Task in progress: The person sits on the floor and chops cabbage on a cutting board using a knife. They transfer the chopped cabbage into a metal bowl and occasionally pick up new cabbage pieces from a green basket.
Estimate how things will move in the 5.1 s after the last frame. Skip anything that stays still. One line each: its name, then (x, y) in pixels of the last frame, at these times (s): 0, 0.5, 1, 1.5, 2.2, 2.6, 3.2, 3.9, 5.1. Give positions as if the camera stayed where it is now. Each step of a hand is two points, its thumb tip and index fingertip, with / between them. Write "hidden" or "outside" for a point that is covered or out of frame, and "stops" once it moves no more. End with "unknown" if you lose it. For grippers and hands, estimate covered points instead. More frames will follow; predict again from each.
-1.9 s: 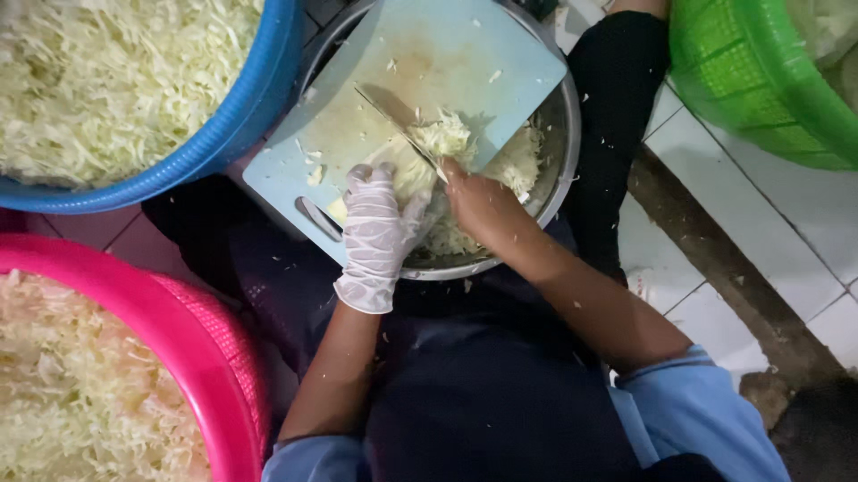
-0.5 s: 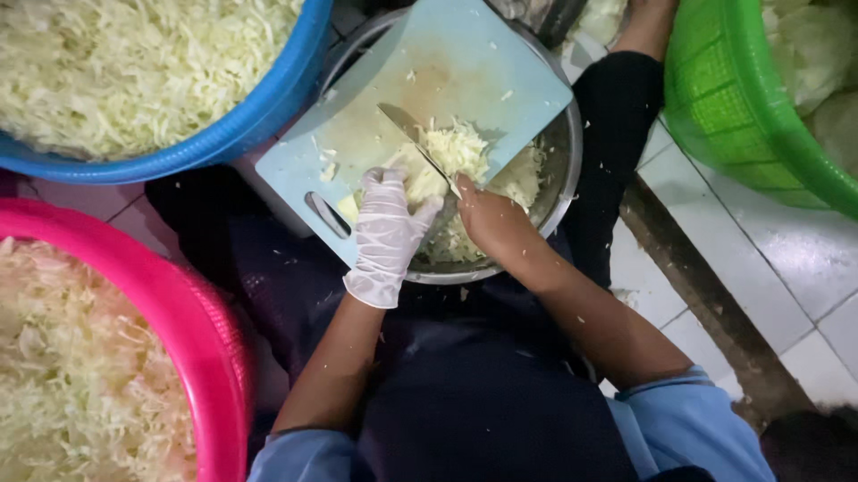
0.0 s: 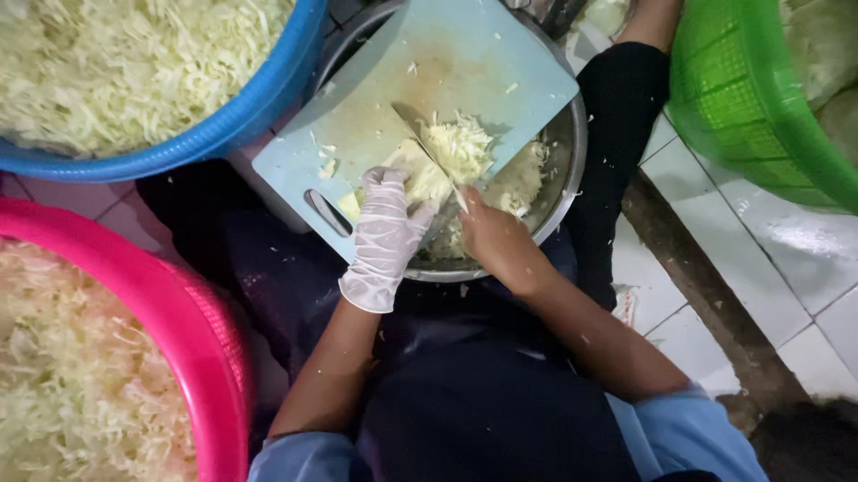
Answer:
kitchen knife with white handle: (432, 155) (421, 161) (423, 154) (429, 162) (448, 180) (432, 172) (409, 157) (441, 175) (517, 150)
cabbage wedge: (420, 178) (409, 179) (417, 181) (416, 181) (411, 179) (409, 181) (408, 186) (412, 182) (351, 162)
left hand: (432, 213)/(408, 182) (428, 214)/(407, 187) (430, 219)/(407, 187) (430, 216)/(403, 189) (427, 218)/(403, 191) (424, 218)/(401, 189) (422, 221)/(403, 188) (420, 219)/(398, 189) (338, 180)/(334, 169)
right hand: (465, 228)/(467, 199) (464, 227)/(463, 209) (462, 217)/(461, 193) (465, 229)/(464, 196) (477, 251)/(480, 217) (459, 240)/(462, 209) (446, 219)/(443, 195) (469, 243)/(469, 208) (557, 157)/(513, 152)

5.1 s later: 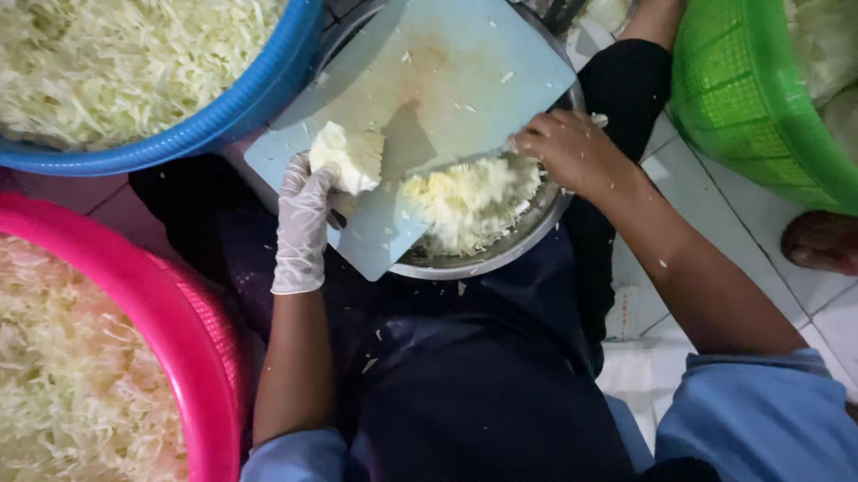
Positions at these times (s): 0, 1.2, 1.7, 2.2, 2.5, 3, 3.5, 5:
kitchen knife with white handle: (516, 147) (553, 141) (544, 137) (481, 131) (478, 133) (489, 123) (473, 125) (480, 188)
cabbage wedge: (347, 157) (430, 153) (424, 169) (425, 174) (424, 173) (423, 170) (420, 168) (444, 174)
left hand: (334, 175)/(330, 164) (422, 168)/(419, 149) (459, 127)/(454, 114) (456, 141)/(452, 114) (455, 156)/(455, 117) (450, 159)/(456, 127) (426, 228)/(424, 145) (453, 212)/(432, 157)
right hand: (557, 155)/(512, 149) (589, 219)/(594, 194) (558, 215)/(570, 185) (509, 194)/(517, 172) (505, 190)/(515, 168) (508, 185)/(519, 165) (502, 190)/(509, 163) (508, 253)/(509, 218)

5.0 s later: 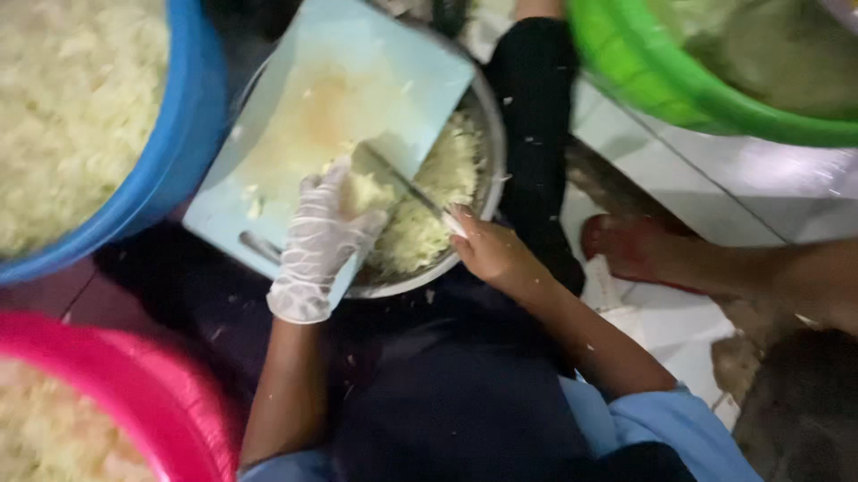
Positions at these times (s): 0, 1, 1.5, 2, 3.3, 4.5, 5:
kitchen knife with white handle: (416, 193) (388, 186) (388, 191) (374, 189) (401, 188) (340, 169) (324, 170)
left hand: (379, 225)/(349, 177) (380, 223)/(353, 191) (380, 221)/(353, 193) (379, 218)/(351, 195) (387, 236)/(351, 188) (382, 219)/(368, 199) (379, 220)/(364, 195)
right hand: (456, 250)/(452, 215) (436, 255)/(438, 225) (425, 254)/(430, 223) (421, 252)/(425, 218) (453, 253)/(460, 223) (425, 214)/(420, 197) (412, 210)/(413, 190)

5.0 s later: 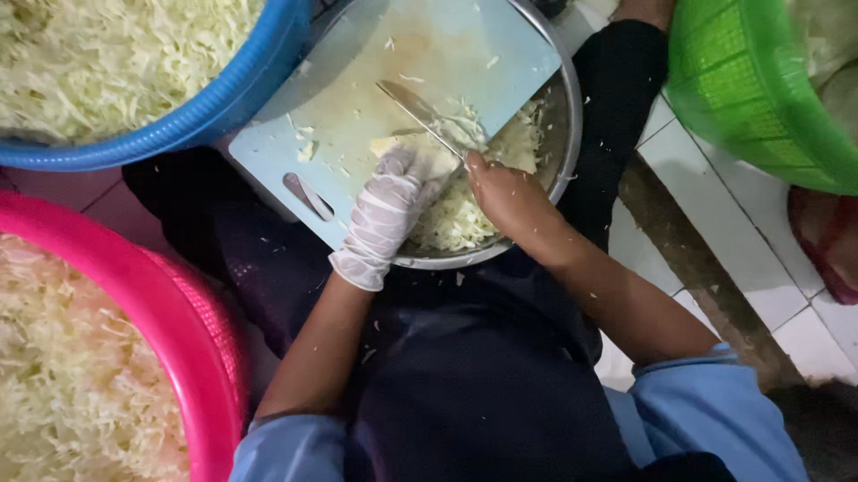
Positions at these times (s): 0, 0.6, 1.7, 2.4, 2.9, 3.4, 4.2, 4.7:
kitchen knife with white handle: (429, 127) (429, 127) (440, 143) stops
cabbage wedge: (420, 155) (414, 152) (414, 161) (404, 164) stops
white paper tissue: hidden hidden hidden outside (462, 111) (441, 121) (386, 237) (454, 200)
left hand: (433, 193)/(424, 165) (427, 194)/(414, 174) (419, 203)/(405, 175) (358, 176)/(344, 145) (485, 179)/(501, 129) (377, 243)/(445, 197) (394, 279)/(398, 164) (454, 212)/(451, 208)
right hand: (475, 189)/(479, 170) (472, 198)/(477, 180) (520, 124)/(522, 112) outside (490, 203)/(480, 188) (440, 278)/(413, 237) (413, 308)/(404, 284) (448, 250)/(450, 219)

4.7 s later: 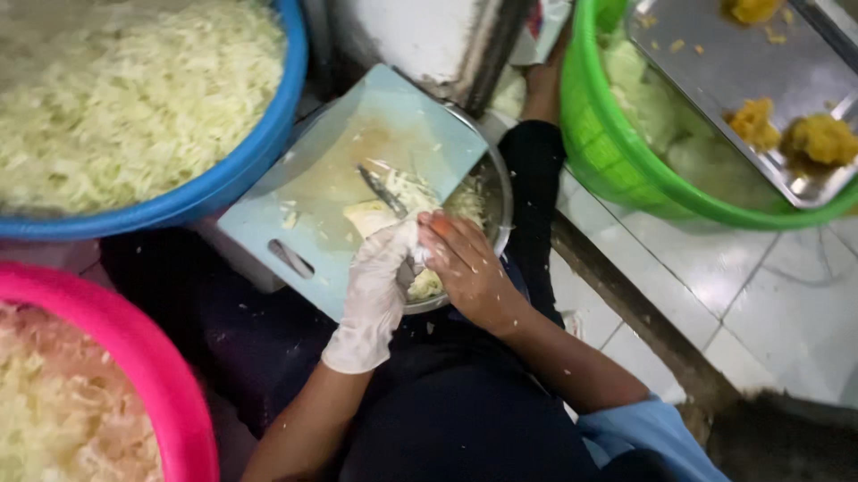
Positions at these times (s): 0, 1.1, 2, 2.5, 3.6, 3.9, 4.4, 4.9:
kitchen knife with white handle: (386, 195) (393, 202) (394, 226) (399, 237) (399, 240) (373, 217) (376, 225) (379, 234)
cabbage wedge: (371, 218) (382, 222) (370, 231) (372, 235) (371, 235) stops
white paper tissue: (420, 249) (496, 118) stops
left hand: (423, 236)/(420, 235) (400, 243)/(367, 198) (380, 257)/(362, 228) (383, 259)/(364, 231) (383, 260)/(364, 233) (381, 264)/(361, 231) (379, 261)/(363, 236) (380, 263)/(361, 241)
right hand: (422, 264)/(421, 236) (427, 253)/(431, 222) (440, 273)/(432, 244) (443, 280)/(439, 259) (438, 286)/(437, 263) (410, 261)/(412, 241) (417, 278)/(417, 252) (420, 285)/(424, 264)

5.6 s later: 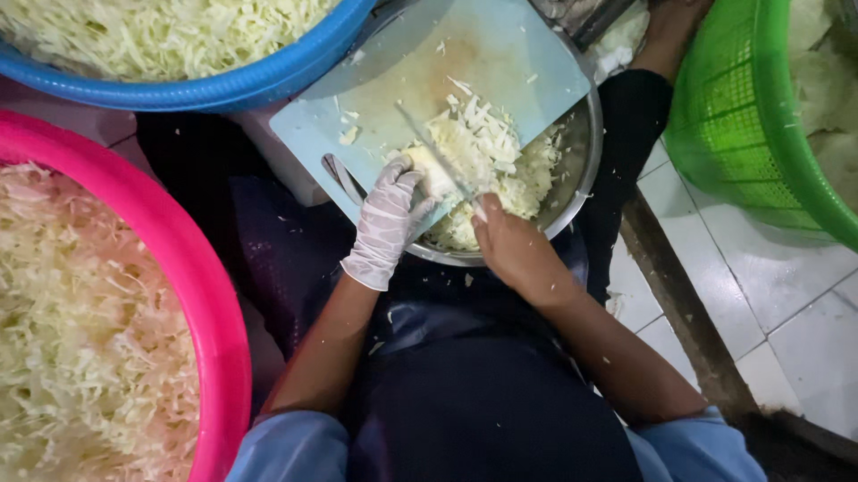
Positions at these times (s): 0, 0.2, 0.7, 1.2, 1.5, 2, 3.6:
kitchen knife with white handle: (444, 163) (439, 167) (441, 152) (430, 152) (477, 141) (491, 137) (578, 151)
cabbage wedge: (429, 171) (430, 171) (426, 167) (423, 168) (426, 180) (330, 362) hidden
left hand: (435, 210)/(424, 182) (437, 210)/(425, 188) (435, 208)/(424, 186) (440, 206)/(424, 179) (446, 209)/(430, 156) (375, 379)/(333, 323) unknown
right hand: (476, 227)/(485, 209) (470, 232)/(480, 220) (463, 216)/(481, 193) (457, 214)/(466, 195) (504, 198)/(506, 176) (522, 127)/(519, 127) (597, 170)/(584, 147)

